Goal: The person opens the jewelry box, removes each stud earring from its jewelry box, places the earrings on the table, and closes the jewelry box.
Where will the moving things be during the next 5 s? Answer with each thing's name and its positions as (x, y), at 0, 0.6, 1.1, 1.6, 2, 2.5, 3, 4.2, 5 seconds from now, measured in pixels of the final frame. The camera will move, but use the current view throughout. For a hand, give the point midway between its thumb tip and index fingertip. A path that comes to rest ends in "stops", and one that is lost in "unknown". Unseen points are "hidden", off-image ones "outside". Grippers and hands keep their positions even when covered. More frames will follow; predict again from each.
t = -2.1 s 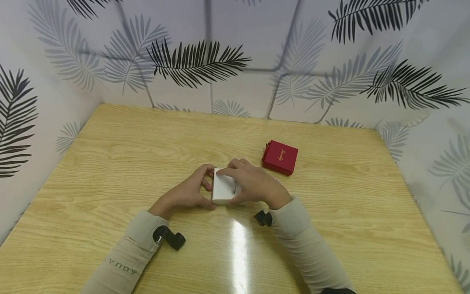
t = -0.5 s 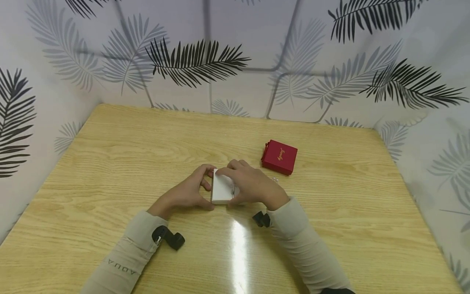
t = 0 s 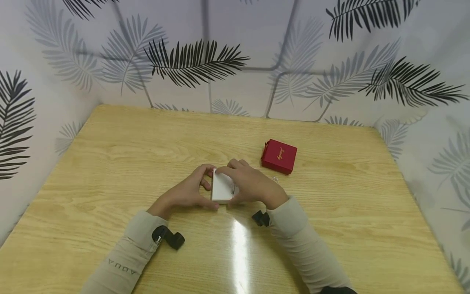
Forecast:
white jewelry box with flower print: (228, 185) (228, 186) (229, 186) (229, 186) (230, 187) (229, 187) (231, 185) (238, 159) (243, 148)
left hand: (221, 183) (221, 184) (220, 184) (220, 184) (220, 184) (219, 184) (220, 182) (227, 157) (232, 147)
right hand: (224, 186) (226, 184) (227, 184) (236, 183) (238, 185) (238, 186) (239, 184) (246, 160) (249, 150)

